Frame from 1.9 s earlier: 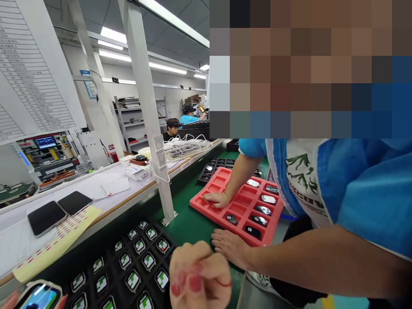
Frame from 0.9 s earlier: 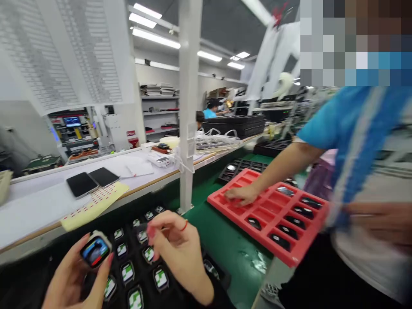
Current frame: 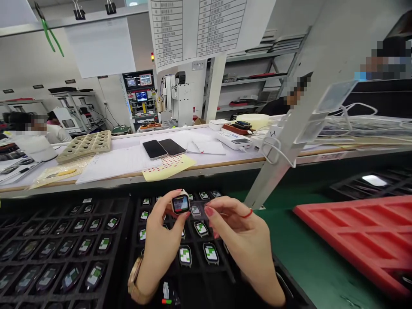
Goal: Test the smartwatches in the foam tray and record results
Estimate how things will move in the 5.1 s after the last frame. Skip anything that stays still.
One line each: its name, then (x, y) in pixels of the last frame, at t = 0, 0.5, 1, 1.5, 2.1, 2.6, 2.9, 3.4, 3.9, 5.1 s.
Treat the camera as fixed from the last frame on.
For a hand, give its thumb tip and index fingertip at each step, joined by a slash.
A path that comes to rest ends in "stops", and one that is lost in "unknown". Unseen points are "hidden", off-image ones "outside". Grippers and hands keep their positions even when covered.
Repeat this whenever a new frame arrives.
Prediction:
smartwatch with lit screen: (181, 203) (188, 207) (189, 207) (189, 208) (188, 211) (167, 201) (153, 205) (150, 203) (147, 202) (187, 184)
clear screen film: (198, 209) (190, 209) (190, 209) (190, 209) (189, 212) hidden hidden hidden hidden hidden
white pen: (196, 147) (196, 147) (196, 147) (196, 147) (196, 147) (196, 147) (196, 147) (196, 138) (195, 126) (195, 140)
left hand: (185, 211)/(179, 192) (194, 215)/(188, 194) (193, 216)/(189, 195) (195, 216)/(191, 196) (192, 221)/(189, 197) (176, 205)/(166, 192) (160, 195)/(156, 194) unknown
right hand: (206, 207)/(206, 209) (196, 207)/(195, 210) (196, 207)/(195, 211) (197, 207)/(195, 210) (194, 207)/(193, 210) (226, 192)/(222, 189) (209, 144)/(206, 143) (189, 139)/(189, 138) (193, 133)/(195, 129) (173, 153)/(187, 155)

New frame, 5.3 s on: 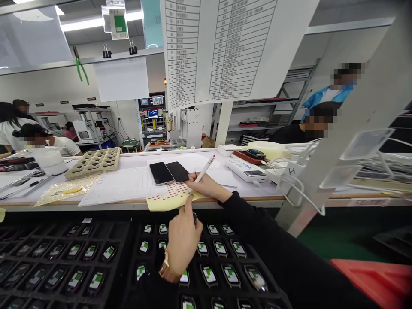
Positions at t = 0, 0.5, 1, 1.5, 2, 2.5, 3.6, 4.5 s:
right hand: (181, 182)/(196, 184) (188, 184)/(198, 184) (190, 184)/(199, 183) stops

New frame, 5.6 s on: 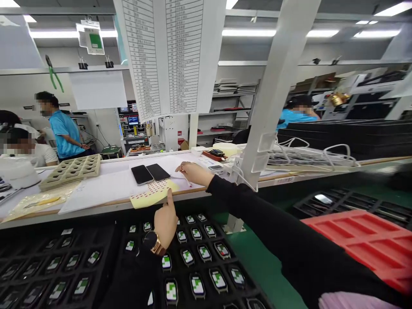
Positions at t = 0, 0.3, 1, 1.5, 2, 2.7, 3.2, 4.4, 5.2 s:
left hand: (169, 214)/(169, 189) (169, 214)/(166, 191) (166, 216)/(166, 192) (168, 217)/(164, 192) (168, 215)/(164, 192) (168, 216)/(164, 192) (167, 217)/(164, 192) (168, 219)/(160, 195) (169, 214)/(159, 199)
right hand: (174, 175)/(176, 173) (166, 187)/(170, 186) (168, 190)/(170, 188) (167, 191)/(169, 188) (169, 193)/(170, 189) (166, 188)/(169, 187) (165, 190)/(168, 189) (169, 190)/(169, 188) (166, 185)/(170, 185)

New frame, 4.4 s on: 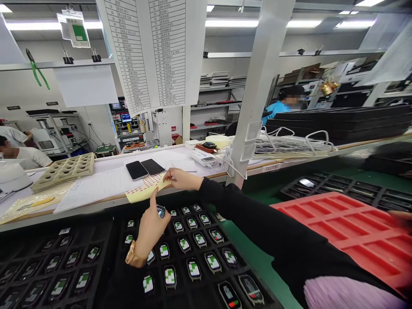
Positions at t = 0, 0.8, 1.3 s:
left hand: (164, 211)/(155, 189) (165, 206)/(155, 193) (168, 214)/(159, 198)
right hand: (164, 184)/(164, 182) (161, 179)/(165, 179) (166, 208)/(168, 209)

